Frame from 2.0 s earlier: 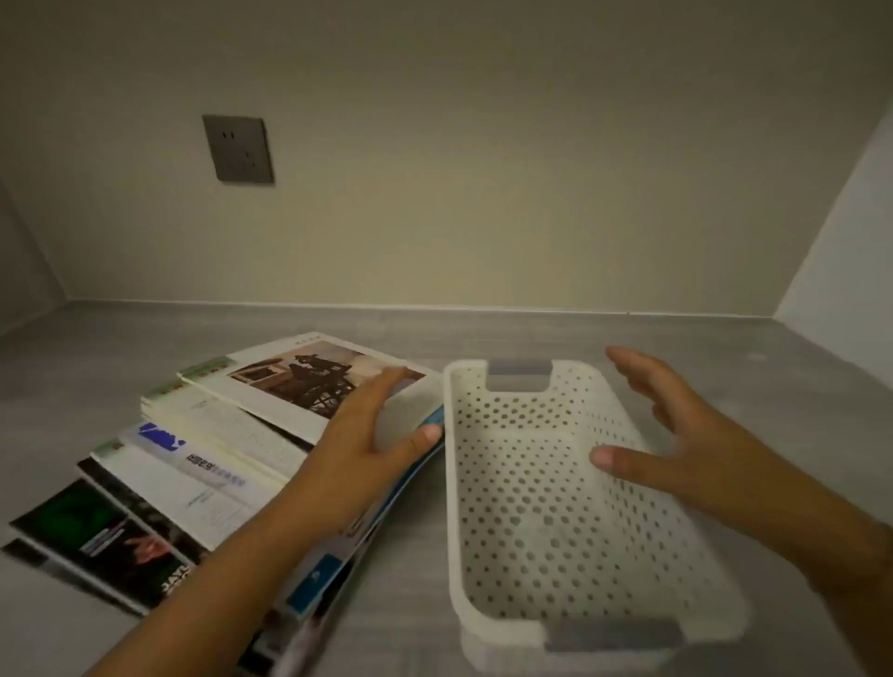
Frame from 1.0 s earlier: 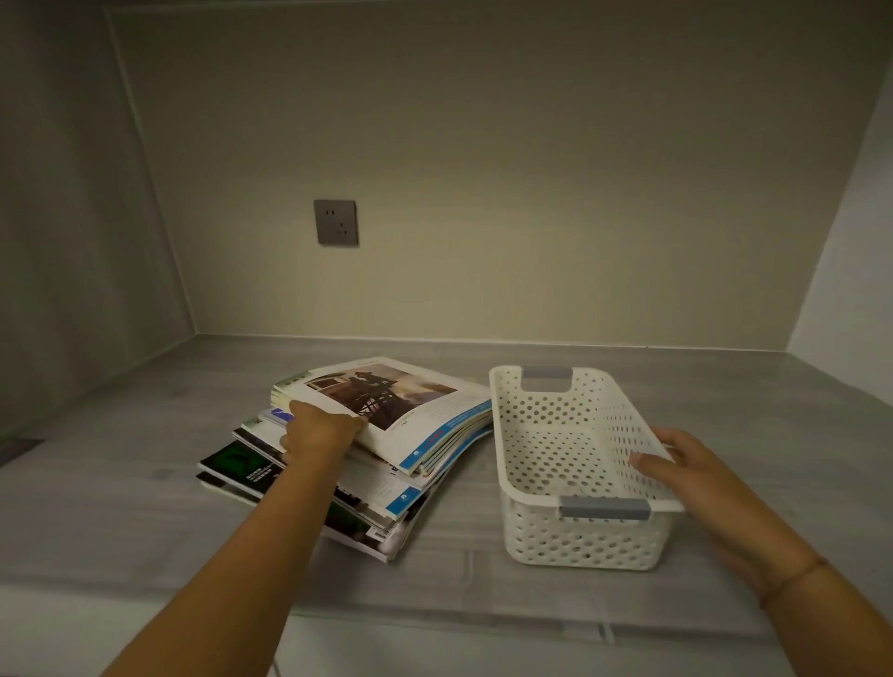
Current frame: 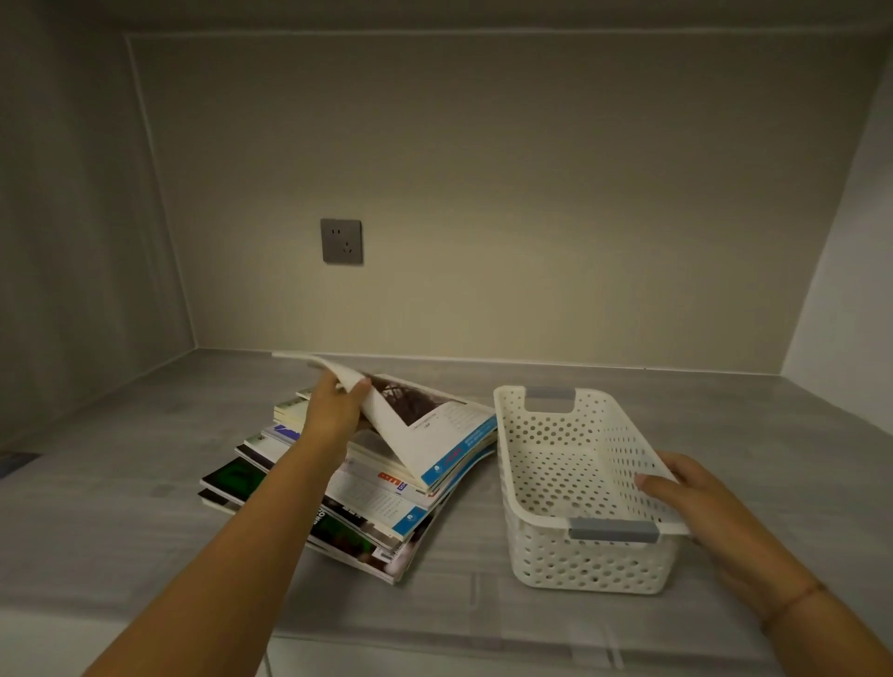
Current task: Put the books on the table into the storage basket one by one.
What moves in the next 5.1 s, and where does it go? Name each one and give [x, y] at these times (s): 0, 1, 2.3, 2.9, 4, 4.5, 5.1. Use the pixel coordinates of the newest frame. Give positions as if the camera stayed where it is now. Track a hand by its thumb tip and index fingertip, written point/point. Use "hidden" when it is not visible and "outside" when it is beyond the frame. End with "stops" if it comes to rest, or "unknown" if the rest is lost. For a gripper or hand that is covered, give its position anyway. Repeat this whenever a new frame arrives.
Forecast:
white magazine with green mountain cover: [402, 416] [580, 337] [660, 380] [676, 385] [664, 392] stops
second white magazine with green mountain cover: hidden [412, 406] [412, 406] [404, 387] [392, 415] [386, 421] [407, 347]
left hand: [365, 381]/[355, 372] [625, 399]/[618, 375] [511, 442]/[510, 417] [412, 386]/[348, 391] [399, 422]/[327, 423] [375, 427]/[353, 431] [404, 335]/[411, 333]
right hand: [635, 475]/[631, 456] [617, 497]/[660, 399] [673, 430]/[643, 428] [664, 438]/[651, 440] [661, 435]/[648, 432] [661, 436]/[652, 449] [653, 432]/[645, 436]

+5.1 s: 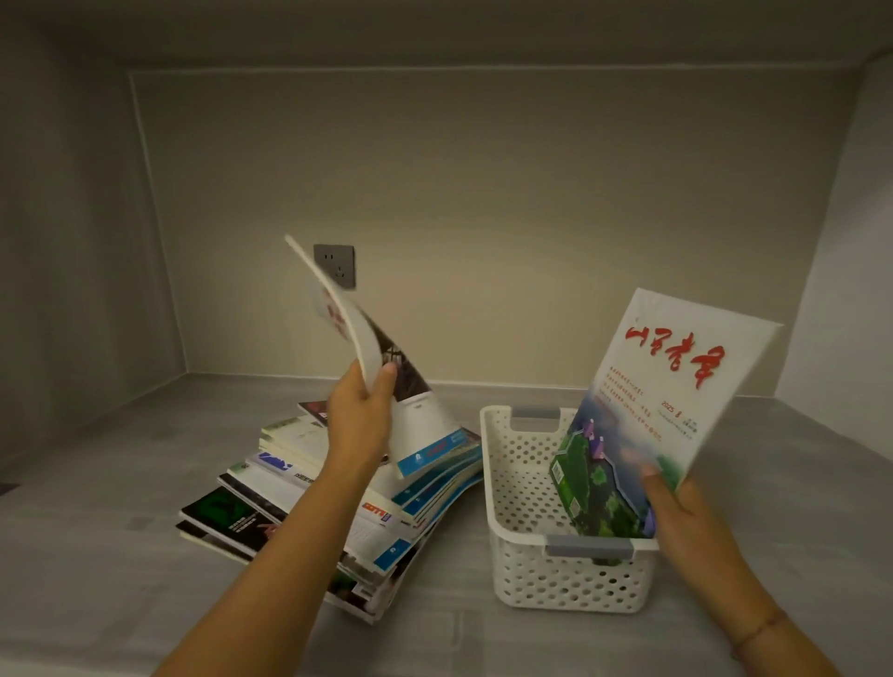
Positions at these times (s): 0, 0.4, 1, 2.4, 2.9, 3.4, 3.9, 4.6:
white magazine with green mountain cover: [649, 412] [653, 411] [681, 403] hidden hidden hidden hidden hidden
second white magazine with green mountain cover: [388, 374] [543, 340] [628, 395] [640, 406] stops
NBA magazine with purple jersey back cover: [318, 410] [318, 410] [318, 410] [318, 410] [385, 426] [367, 455] [367, 456] [376, 411]
left hand: [389, 362]/[396, 359] [550, 372]/[543, 347] [642, 501]/[652, 425] [363, 462]/[297, 450] [382, 443]/[293, 438] [345, 481]/[310, 471] [344, 465]/[336, 462] [364, 383]/[370, 376]
right hand: [641, 459]/[634, 463] [637, 458]/[632, 449] [640, 450]/[628, 398] [634, 469]/[643, 422] [634, 467]/[642, 426] [636, 469]/[643, 429] [638, 468]/[645, 431] [632, 466]/[640, 425]

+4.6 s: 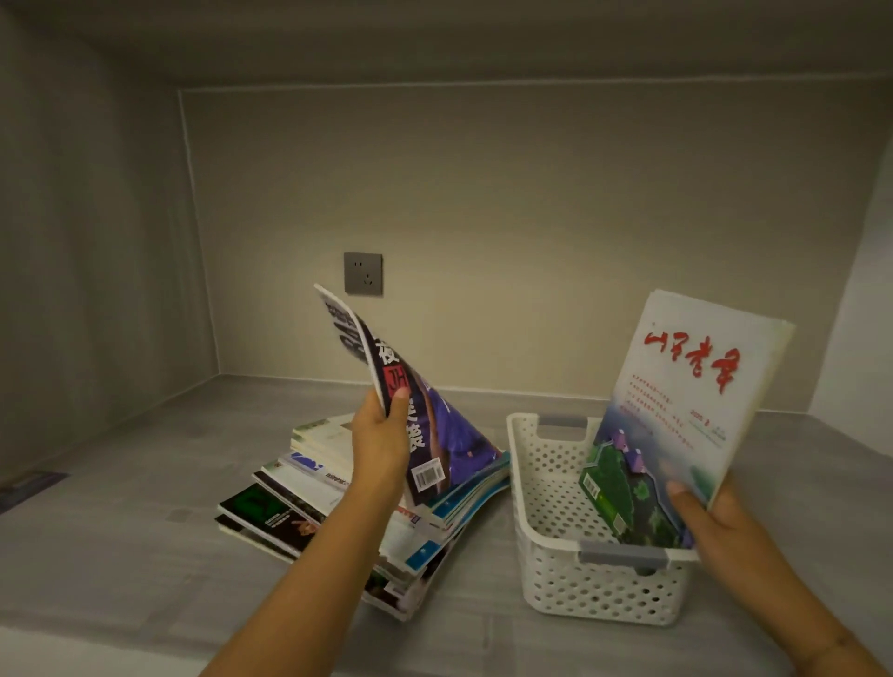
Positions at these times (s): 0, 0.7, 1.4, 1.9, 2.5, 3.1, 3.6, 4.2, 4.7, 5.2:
white magazine with green mountain cover: hidden hidden [756, 332] [727, 316] hidden hidden hidden hidden hidden hidden
NBA magazine with purple jersey back cover: [419, 412] [571, 398] [681, 428] [666, 424] [671, 424] [668, 419] [683, 422] stops
white and pink magazine: [328, 440] [328, 440] [328, 440] [328, 440] [328, 440] [328, 440] [328, 440] [408, 457] [394, 477] [404, 425]
left hand: [399, 386]/[404, 379] [571, 408]/[579, 381] [662, 536]/[674, 446] [641, 458]/[638, 414] [598, 352]/[630, 375] [626, 346]/[636, 369] [605, 360]/[598, 380] [389, 459]/[303, 453] [374, 471]/[303, 476] [375, 410]/[357, 380]
right hand: [666, 476]/[673, 436] [682, 464]/[675, 420] [653, 472]/[657, 422] [667, 457]/[657, 430] [652, 483]/[673, 424] [666, 451]/[672, 406] [670, 466]/[665, 434] stops

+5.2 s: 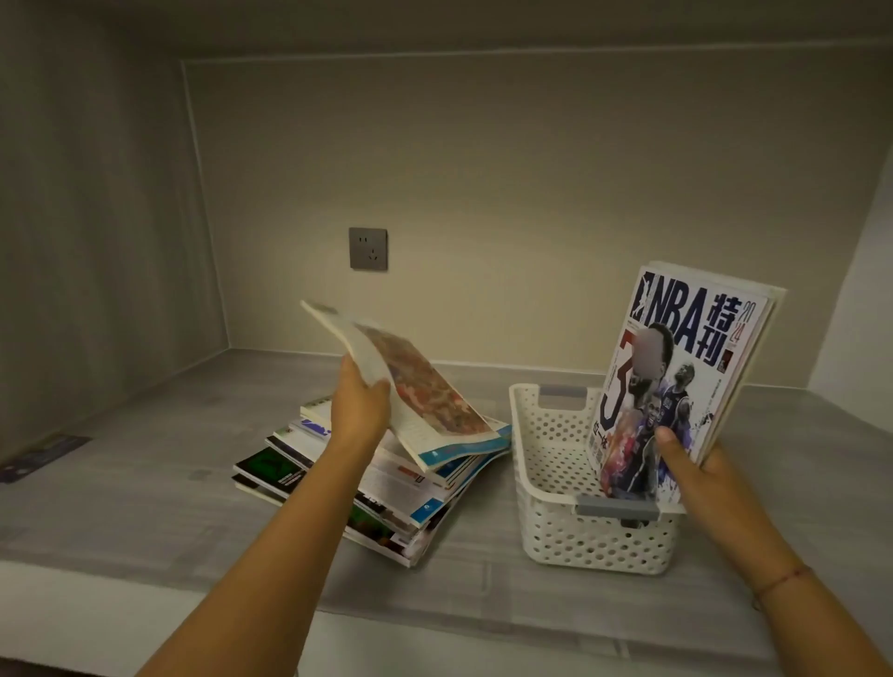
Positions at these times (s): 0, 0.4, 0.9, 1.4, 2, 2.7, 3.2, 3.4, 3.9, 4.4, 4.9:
NBA magazine with purple jersey back cover: [670, 384] [673, 384] [725, 341] [737, 338] hidden hidden hidden hidden hidden hidden hidden
white and pink magazine: [407, 387] [568, 280] [687, 365] [685, 370] [678, 377] [675, 385] [668, 386] [667, 386] [661, 383] [667, 381] [696, 376]
white magazine with brown landscape cover: hidden [413, 421] [413, 421] [413, 421] [413, 421] [411, 425] [402, 439] [400, 434] [413, 384] [517, 270] [638, 367]
left hand: [379, 377]/[363, 349] [540, 309]/[514, 255] [660, 425]/[661, 390] [692, 479]/[667, 401] [675, 479]/[652, 386] [408, 422]/[328, 419] [373, 446]/[310, 431] [365, 423]/[329, 436] [380, 361]/[385, 362] [485, 278]/[475, 266] [643, 398]/[627, 353]
right hand: [657, 427]/[654, 400] [658, 424]/[651, 394] [678, 418]/[648, 388] [665, 413]/[663, 373] [640, 425]/[658, 368] [659, 429]/[668, 385] [657, 430]/[665, 388] [656, 429]/[666, 390] [652, 429]/[659, 388] [646, 425]/[654, 385] [665, 412]/[655, 376]

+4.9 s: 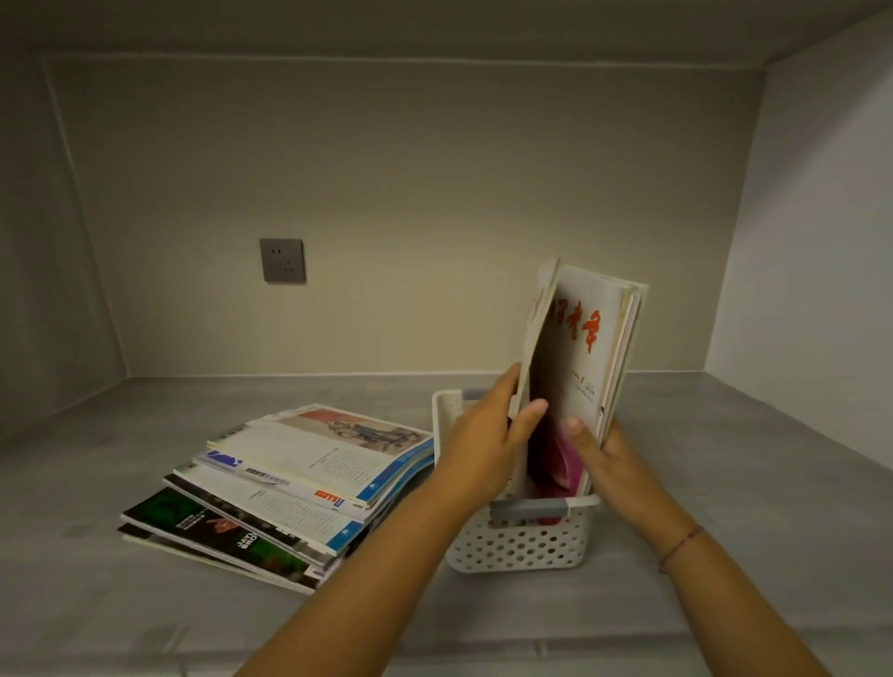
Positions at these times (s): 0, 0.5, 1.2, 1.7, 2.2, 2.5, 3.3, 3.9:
white magazine with brown landscape cover: [530, 370] [548, 379] [562, 382] [556, 383] [556, 387] [558, 388] [561, 383] [596, 366]
white magazine with purple cover: [324, 447] [324, 447] [324, 447] [312, 456] [298, 480] [301, 475] [372, 309] [564, 380]
left hand: [546, 398]/[533, 354] [574, 465]/[547, 377] [401, 399]/[394, 378] [327, 460]/[240, 453] [281, 478]/[219, 477] [268, 464]/[248, 462] [400, 296]/[400, 289] [570, 436]/[570, 389]
right hand: [564, 410]/[557, 375] [532, 438]/[550, 373] [553, 437]/[573, 387] [554, 438]/[571, 391] [552, 438]/[566, 390] [553, 437]/[569, 392] [547, 437]/[568, 388] [547, 436]/[556, 381]

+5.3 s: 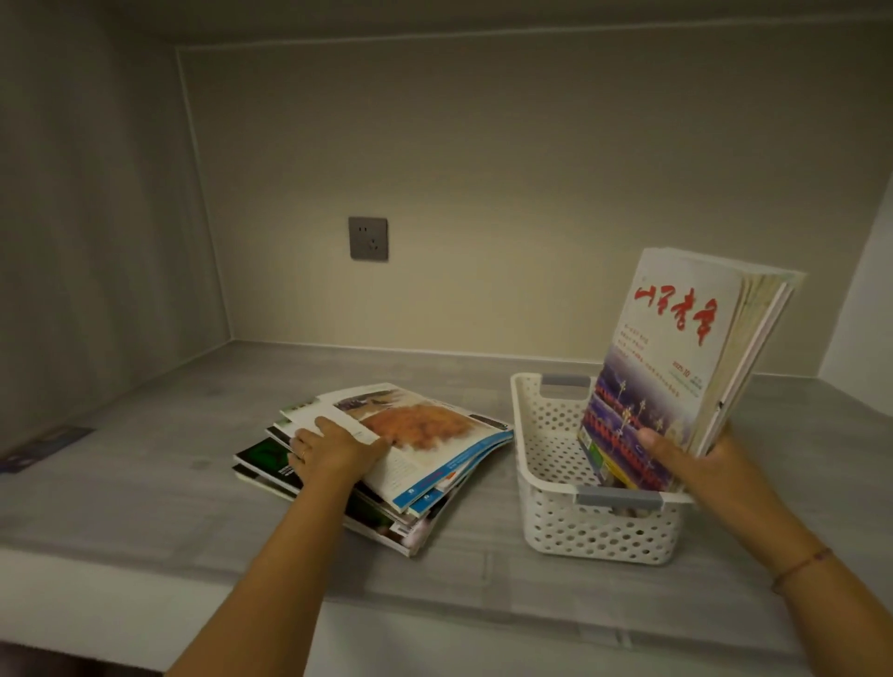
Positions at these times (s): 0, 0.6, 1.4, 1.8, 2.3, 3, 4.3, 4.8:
white magazine with purple cover: [656, 370] [658, 372] [662, 373] [699, 363] hidden hidden hidden hidden
second white magazine with brown landscape cover: [398, 436] [400, 436] [609, 283] [702, 350] [684, 366] [659, 377] [649, 384] [650, 378]
basketball magazine with blue-jersey players: [416, 421] [416, 421] [416, 421] [416, 421] [416, 421] [401, 430] [384, 460] [401, 404]
left hand: [389, 434]/[313, 417] [352, 436]/[334, 434] [550, 310]/[536, 286] [658, 397]/[647, 362] [662, 466]/[657, 383] [437, 459]/[414, 420] [345, 460]/[320, 460] [353, 390]/[351, 378]
right hand: [638, 433]/[653, 373] [641, 434]/[653, 375] [642, 429]/[653, 376] [665, 417]/[653, 373] [630, 441]/[642, 378] [642, 444]/[667, 387] [642, 441]/[661, 386] [637, 441]/[657, 387]

